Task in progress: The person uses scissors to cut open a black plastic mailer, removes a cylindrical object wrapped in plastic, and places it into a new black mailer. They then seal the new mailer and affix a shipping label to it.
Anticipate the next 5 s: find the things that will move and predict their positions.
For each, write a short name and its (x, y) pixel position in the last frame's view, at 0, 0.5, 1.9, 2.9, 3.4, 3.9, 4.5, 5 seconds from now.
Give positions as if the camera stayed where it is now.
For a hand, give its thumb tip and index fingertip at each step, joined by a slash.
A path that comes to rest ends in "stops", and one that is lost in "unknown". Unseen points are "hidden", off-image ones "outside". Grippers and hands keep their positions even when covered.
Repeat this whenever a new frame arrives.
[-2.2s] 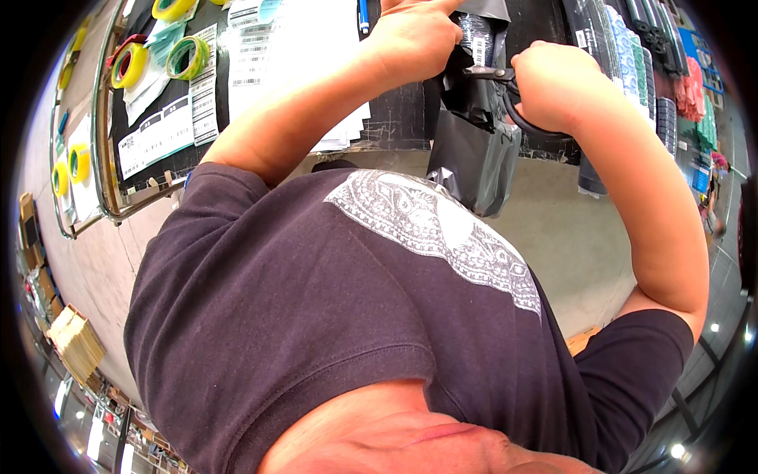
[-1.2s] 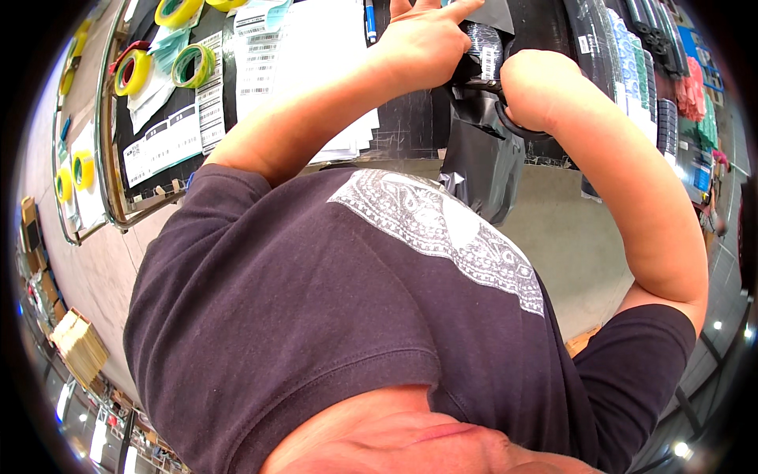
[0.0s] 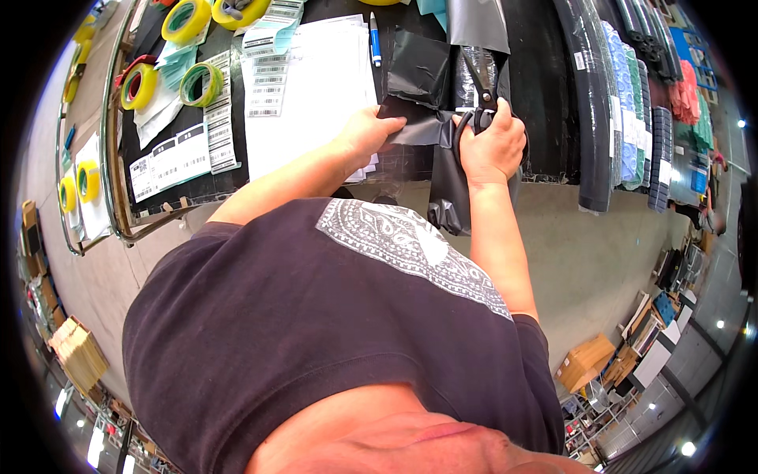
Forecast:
black-handled scissors: (483, 104) (507, 114) (512, 108) (518, 229) (508, 208) (509, 190) (504, 187) (475, 185)
long black plastic mailer: (464, 116) (474, 126) (484, 121) (488, 145) (490, 136) (488, 124) (481, 126) (498, 127)
black plastic scrap: (415, 95) (428, 97) hidden hidden hidden hidden hidden (443, 83)
left hand: (404, 119)/(404, 117) (414, 124)/(410, 123) (449, 103)/(443, 107) (484, 124)/(481, 120) (516, 131)/(521, 130) (490, 115)/(504, 103) (491, 107)/(488, 102) (451, 122)/(448, 133)
right hand: (462, 119)/(504, 100) (480, 122)/(520, 111) (486, 117)/(524, 107) (551, 236)/(497, 218) (544, 213)/(485, 197) (543, 194)/(487, 184) (534, 189)/(484, 184) (489, 183)/(458, 180)

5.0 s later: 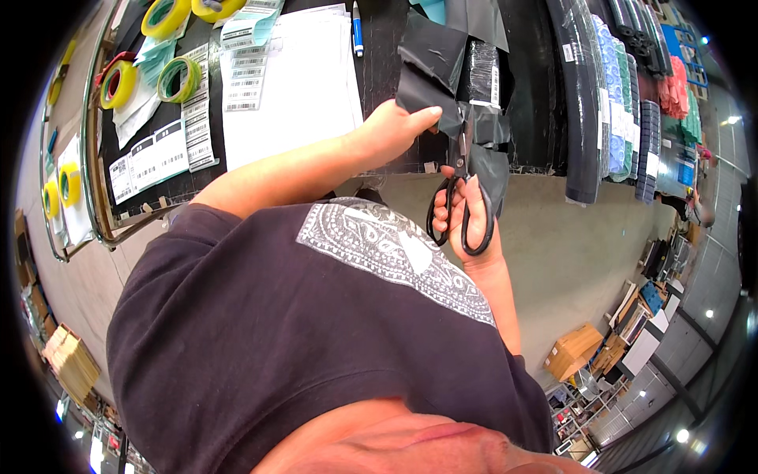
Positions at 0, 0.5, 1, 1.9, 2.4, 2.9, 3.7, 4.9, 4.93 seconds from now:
black-handled scissors: (462, 178) (445, 182) (432, 170) (430, 172) (428, 168) (430, 167) (438, 160) (442, 141) (442, 141)
black plastic scrap: (429, 73) (416, 82) (398, 87) (394, 88) (393, 90) (390, 92) (397, 88) stops
left hand: (437, 113)/(434, 124) (411, 129)/(418, 130) (388, 133)/(399, 119) (384, 138)/(394, 123) (382, 135)/(396, 128) (379, 140)/(394, 137) (387, 131)/(406, 142) (392, 136)/(407, 148) (391, 137)/(406, 149)
right hand: (476, 176)/(443, 173) (437, 188)/(431, 176) (421, 184)/(420, 167) (418, 185)/(418, 169) (414, 186)/(419, 170) (415, 187)/(420, 168) (430, 164)/(419, 164) (434, 138)/(419, 148) (434, 137)/(418, 148)

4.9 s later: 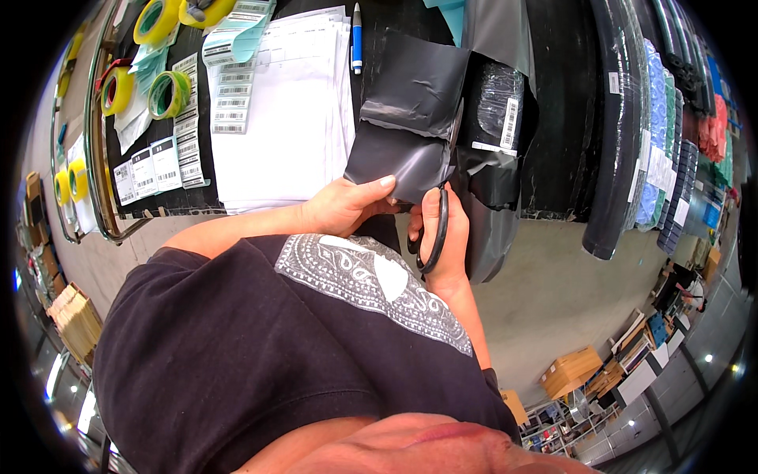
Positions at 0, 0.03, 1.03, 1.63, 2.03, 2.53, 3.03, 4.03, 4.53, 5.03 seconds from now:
black-handled scissors: (443, 190) (443, 190) (465, 152) (474, 131) (478, 120) (472, 118) (476, 102) (576, 164) (569, 153) (569, 153)
long black plastic mailer: (494, 161) (494, 162) (506, 161) (512, 160) (514, 157) (503, 137) stops
black plastic scrap: (406, 118) (406, 119) (417, 121) (418, 123) (418, 124) (403, 115) (386, 119) (407, 178) (391, 143) (386, 139)
left hand: (387, 175)/(405, 188) (386, 176)/(404, 189) (394, 179)/(406, 190) (398, 179)/(408, 187) (397, 179)/(408, 184) (385, 168)/(403, 173) (365, 165)/(390, 171) (377, 203)/(372, 206) (357, 166)/(364, 169) (349, 172)/(355, 168)
right hand: (433, 187)/(416, 194) (433, 186)/(416, 193) (449, 152)/(446, 137) (456, 130)/(457, 113) (458, 120)/(454, 111) (457, 111)/(450, 116) (465, 91)/(452, 102) (562, 165)/(582, 167) (559, 158)/(581, 154) (559, 159)/(579, 158)

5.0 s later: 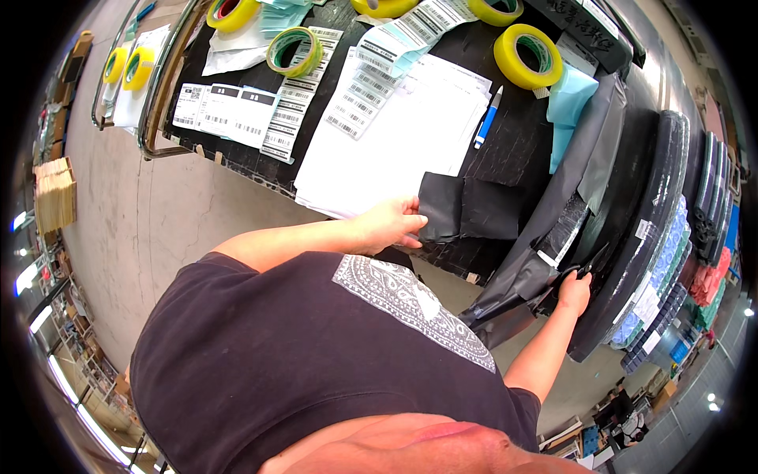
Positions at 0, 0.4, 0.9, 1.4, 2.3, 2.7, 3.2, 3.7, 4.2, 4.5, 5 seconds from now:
long black plastic mailer: (548, 235) (548, 235) (516, 247) (511, 248) hidden hidden (513, 252) (531, 246) stops
black plastic scrap: (468, 209) (468, 208) (450, 194) (449, 193) (451, 199) (450, 196) (451, 197) (459, 196) (447, 170) (452, 172) (466, 171)
plastic-wrapped black roll with white labels: (564, 235) (564, 235) (553, 228) (550, 225) hidden hidden (551, 228) (563, 234) (559, 230) (560, 228) (563, 234)
left hand: (426, 221)/(429, 218) (424, 216)/(424, 208) (410, 204)/(414, 199) (408, 203)/(412, 200) (411, 207)/(414, 203) (407, 207)/(411, 201) (409, 206)/(413, 202) (413, 206)/(419, 202) (419, 197)/(426, 189) (419, 197)/(426, 189) (426, 192)/(426, 171)
right hand: (574, 271)/(588, 275) (561, 277)/(573, 272) (493, 266)/(537, 249) (489, 266)/(528, 246) unknown

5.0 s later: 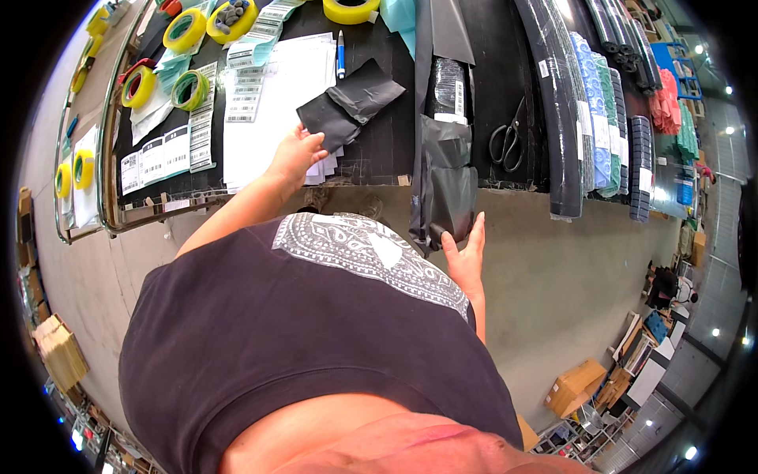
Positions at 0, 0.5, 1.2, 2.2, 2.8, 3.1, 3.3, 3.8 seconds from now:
long black plastic mailer: (445, 133) (438, 147) (439, 158) (451, 142) (456, 117) (437, 111) (444, 125) (447, 113)
plastic-wrapped black roll with white labels: (449, 92) (447, 85) (445, 93) (428, 87) (437, 89) (432, 83) (437, 94) (447, 92)
left hand: (320, 132)/(316, 121) (455, 138)/(465, 114) (466, 165)/(471, 111) (459, 135)/(465, 128) (468, 154)/(446, 115) (456, 175)/(446, 149) (438, 194)/(441, 170) (439, 155)/(437, 148)
right hand: (440, 233)/(484, 208) (461, 178)/(471, 156) (466, 184)/(484, 171) (504, 255)/(504, 266) (440, 232)/(460, 212) (426, 226)/(434, 212) (414, 226)/(419, 214) (454, 157)/(456, 129)

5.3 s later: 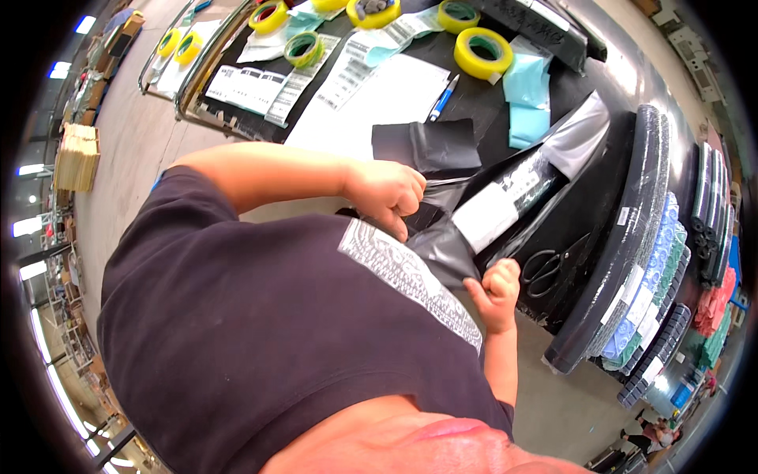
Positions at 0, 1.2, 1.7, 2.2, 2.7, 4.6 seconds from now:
long black plastic mailer: (486, 219) (518, 212) (516, 214) (500, 231) (502, 222) hidden
plastic-wrapped black roll with white labels: (497, 206) (522, 191) (521, 197) (510, 208) (503, 202) (543, 288)
left hand: (396, 235)/(387, 205) (409, 220)/(419, 208) (409, 254)/(428, 245) (381, 223)/(368, 216) (414, 238)/(404, 211) (617, 35)/(650, 77)
right hand: (465, 280)/(488, 290) (433, 275)/(452, 266) (435, 262)/(447, 262) (443, 298)/(449, 301) (439, 283)/(448, 278) (409, 400)/(454, 375)

